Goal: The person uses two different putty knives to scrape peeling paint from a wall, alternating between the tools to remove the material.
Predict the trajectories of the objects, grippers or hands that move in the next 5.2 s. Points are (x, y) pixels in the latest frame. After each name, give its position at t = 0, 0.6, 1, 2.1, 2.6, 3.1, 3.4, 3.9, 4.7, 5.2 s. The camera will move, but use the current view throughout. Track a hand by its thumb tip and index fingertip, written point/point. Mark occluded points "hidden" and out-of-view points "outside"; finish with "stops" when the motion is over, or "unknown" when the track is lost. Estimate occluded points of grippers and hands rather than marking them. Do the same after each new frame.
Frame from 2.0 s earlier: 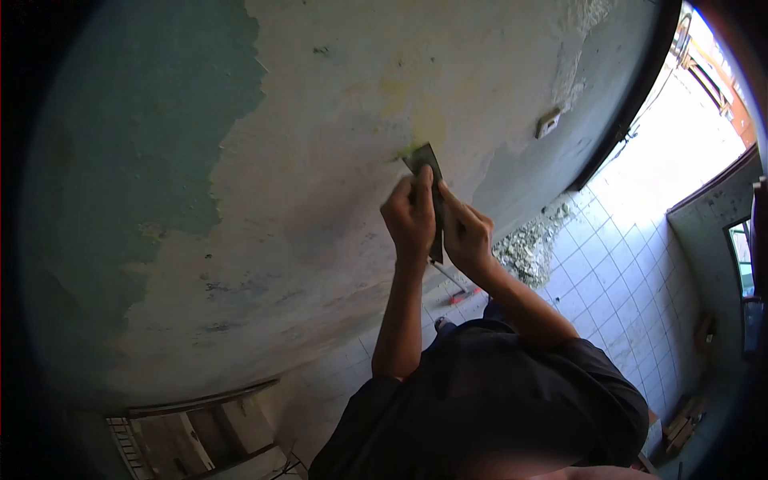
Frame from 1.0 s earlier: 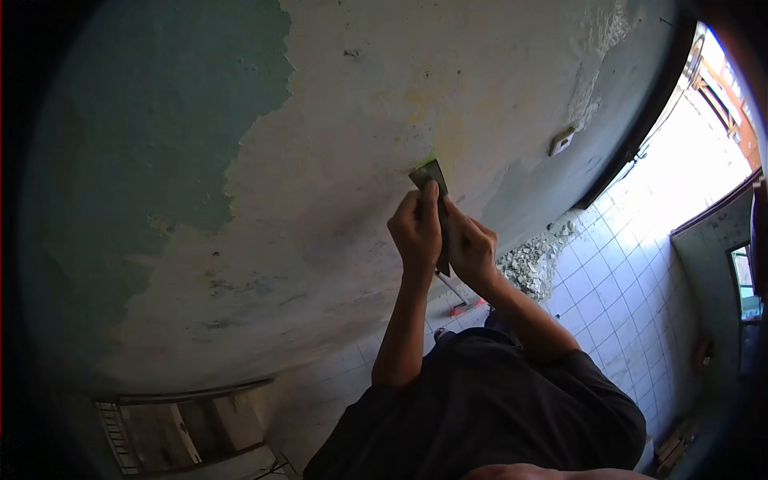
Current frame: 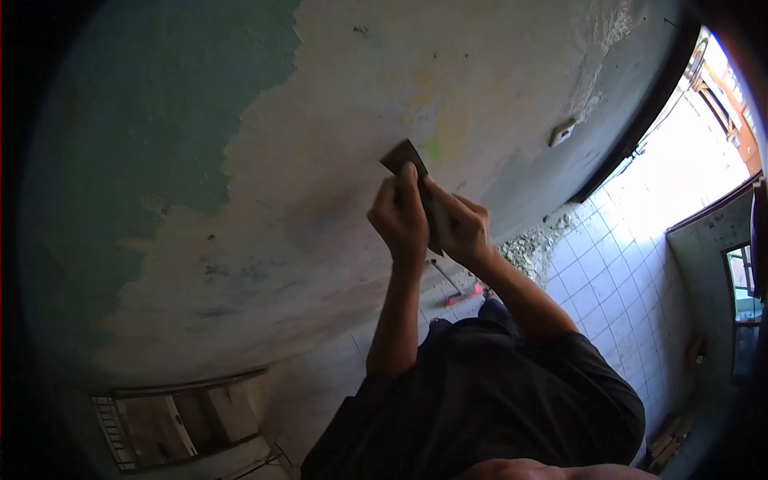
metal putty knife with wooden handle: (412, 173) (419, 189) (420, 192) (420, 177) (430, 179) (433, 179) (434, 180) (438, 182) (439, 175) (441, 184)
dark flat rectangular scraping pad: (433, 232) (437, 248) (439, 247) (443, 234) (451, 235) (452, 236) (452, 237) (454, 239) (456, 230) (458, 239)
left hand: (413, 173)/(416, 195) (413, 180)/(417, 203) (415, 180)/(420, 202) (420, 173)/(423, 195) (430, 173)/(433, 193) (432, 173)/(435, 193) (435, 173)/(436, 196) (437, 175)/(439, 195) (437, 167)/(438, 189) (442, 179)/(443, 200)
right hand: (444, 211)/(435, 185) (444, 212)/(434, 188) (445, 211)/(436, 187) (449, 209)/(440, 184) (456, 207)/(450, 183) (459, 209)/(451, 184) (460, 213)/(452, 189) (462, 211)/(455, 187) stops

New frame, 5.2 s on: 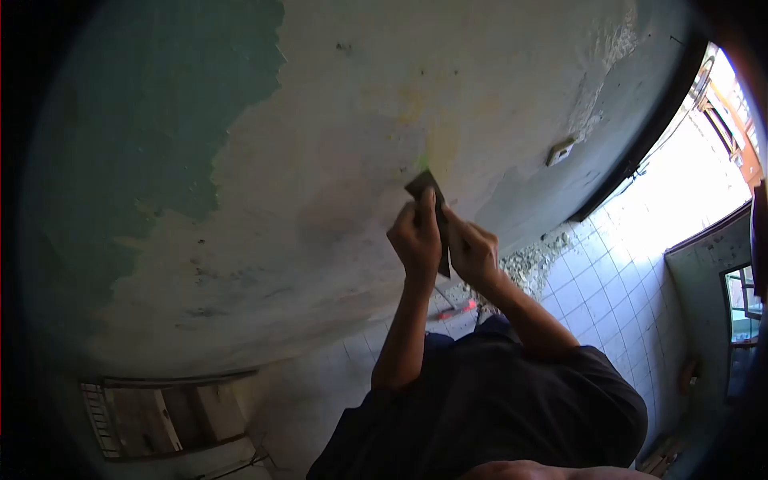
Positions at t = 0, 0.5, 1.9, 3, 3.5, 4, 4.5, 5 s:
metal putty knife with wooden handle: (430, 200) (431, 202) (441, 194) (443, 185) (445, 173) (442, 185) (440, 180) (436, 184)
dark flat rectangular scraping pad: (444, 257) (448, 255) (442, 250) (446, 246) (446, 237) (444, 242) stops
left hand: (431, 196)/(431, 217) (430, 191)/(432, 213) (442, 186)/(435, 209) (442, 176)/(436, 203) (443, 162)/(434, 193) (441, 170)/(437, 199) (438, 170)/(430, 202) (432, 177)/(429, 208)
right hand: (455, 227)/(448, 203) (454, 228)/(448, 203) (452, 226)/(456, 226) (456, 221)/(457, 222) (457, 216)/(459, 216) (454, 221)/(456, 221) stops

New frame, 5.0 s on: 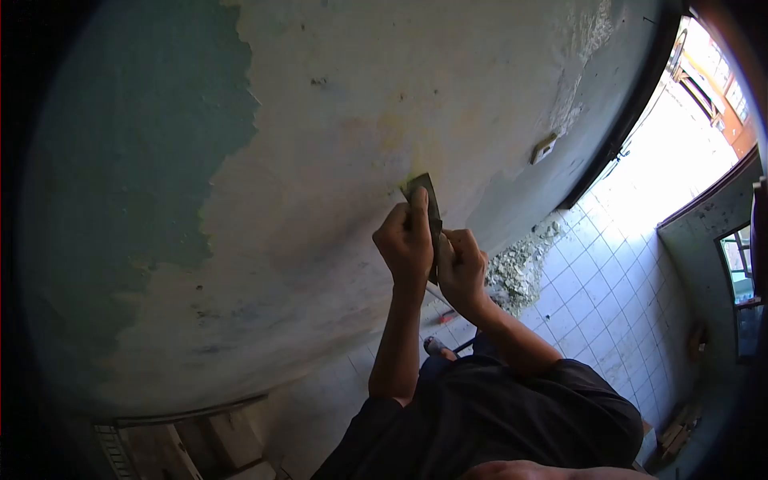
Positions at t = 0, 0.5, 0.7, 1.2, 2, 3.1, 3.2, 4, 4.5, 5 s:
metal putty knife with wooden handle: (424, 203) (425, 206) (427, 231) (407, 293) (369, 297) (295, 294) (285, 283) stops
dark flat rectangular scraping pad: (434, 259) (437, 265) (445, 280) (438, 311) (456, 294) (437, 238) (446, 226) (411, 213) (392, 199) (391, 201)
left hand: (420, 197)/(419, 227) (424, 196)/(421, 225) (423, 224)/(424, 244) (389, 287)/(405, 297) (372, 289)/(367, 294) (296, 298)/(312, 302) (286, 289)/(302, 292) (280, 282)/(297, 289) stops
right hand: (442, 239)/(444, 235) (443, 239)/(446, 237) (449, 262)/(448, 255) (433, 326)/(429, 314) (457, 306)/(459, 302) (423, 244)/(448, 227) (426, 232)/(446, 215) (398, 218)/(407, 202) (375, 220)/(387, 200) (376, 215)/(385, 196)

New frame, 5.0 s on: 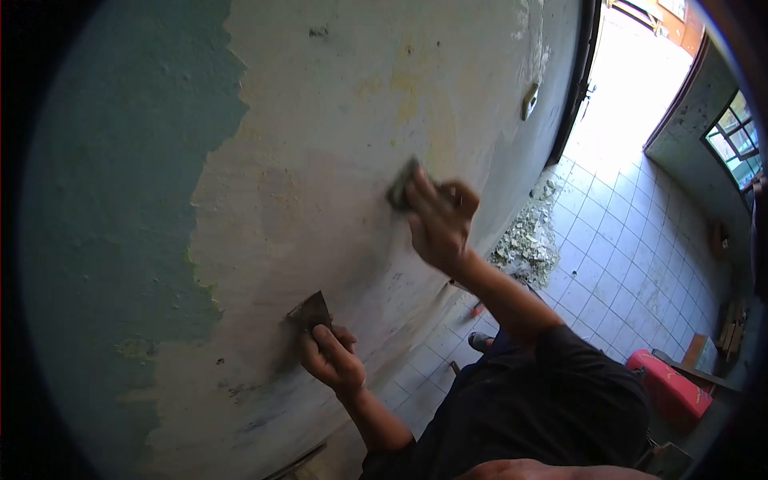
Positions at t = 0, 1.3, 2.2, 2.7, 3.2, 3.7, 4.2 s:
metal putty knife with wooden handle: (317, 323) (324, 319) (327, 317) (363, 305) (370, 302) (379, 307) (399, 307)
dark flat rectangular scraping pad: (413, 188) (431, 189) (429, 180) (408, 174) (408, 179) (435, 188) (415, 105)
left hand: (313, 326)/(331, 322) (321, 322)/(339, 320) (327, 325)/(343, 338) (361, 311)/(372, 314) (369, 306)/(380, 307) (377, 311)/(388, 313) (397, 310)/(407, 313)
right hand: (400, 210)/(406, 183) (422, 200)/(427, 177) (425, 200)/(432, 177) (403, 205)/(409, 178) (399, 204)/(406, 175) (425, 203)/(431, 179) (408, 168)/(415, 137)

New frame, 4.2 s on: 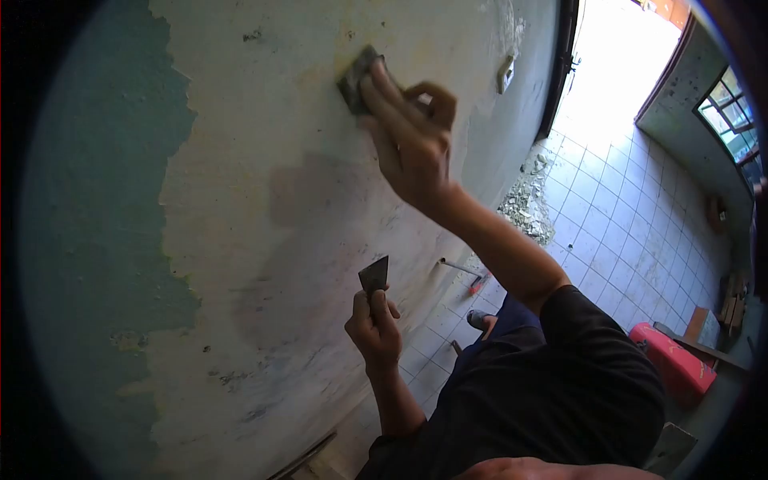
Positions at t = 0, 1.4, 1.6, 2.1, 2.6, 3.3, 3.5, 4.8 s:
metal putty knife with wooden handle: (377, 287) (391, 295) (384, 303) (407, 314) (427, 306) (433, 298) (433, 297) (453, 283)
dark flat rectangular scraping pad: (371, 86) (366, 100) (375, 174) (394, 164) (402, 143) (413, 164) (393, 127) (498, 272)
left hand: (374, 290)/(386, 293) (391, 299)/(401, 301) (384, 309)/(397, 313) (407, 320)/(417, 320) (429, 311)/(437, 310) (435, 303)/(444, 305) (434, 301)/(442, 303) (476, 279)/(455, 278)
right hand: (370, 149)/(372, 118) (368, 142)/(367, 110) (376, 179)/(368, 159) (396, 180)/(394, 156) (401, 169)/(399, 146) (406, 180)/(407, 157) (397, 166)/(399, 139) (496, 283)/(495, 288)

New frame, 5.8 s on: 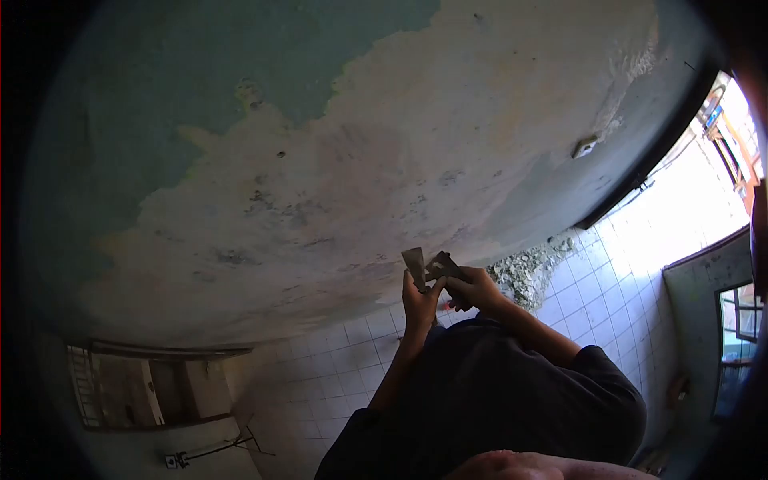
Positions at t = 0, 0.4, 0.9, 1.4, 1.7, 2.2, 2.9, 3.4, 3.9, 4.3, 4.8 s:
metal putty knife with wooden handle: (418, 272) (438, 263) (498, 268) (530, 258) (521, 284) (520, 283) (499, 207) (504, 204) stops
dark flat rectangular scraping pad: (451, 272) (464, 280) (501, 299) (507, 297) (488, 276) (489, 188) (479, 174) stops
left hand: (444, 277)/(427, 272) (459, 271)/(449, 267) (502, 286)/(495, 273) (509, 289)/(506, 272) (488, 263)/(487, 256) (510, 199)/(480, 156) (483, 168)/(478, 149) stops
right hand: (448, 279)/(447, 285) (466, 268)/(467, 261) (510, 254)/(504, 262) (548, 240)/(543, 244) (528, 264)/(524, 263) (522, 267)/(517, 265) (499, 208)/(498, 204) (506, 206)/(502, 201) stops

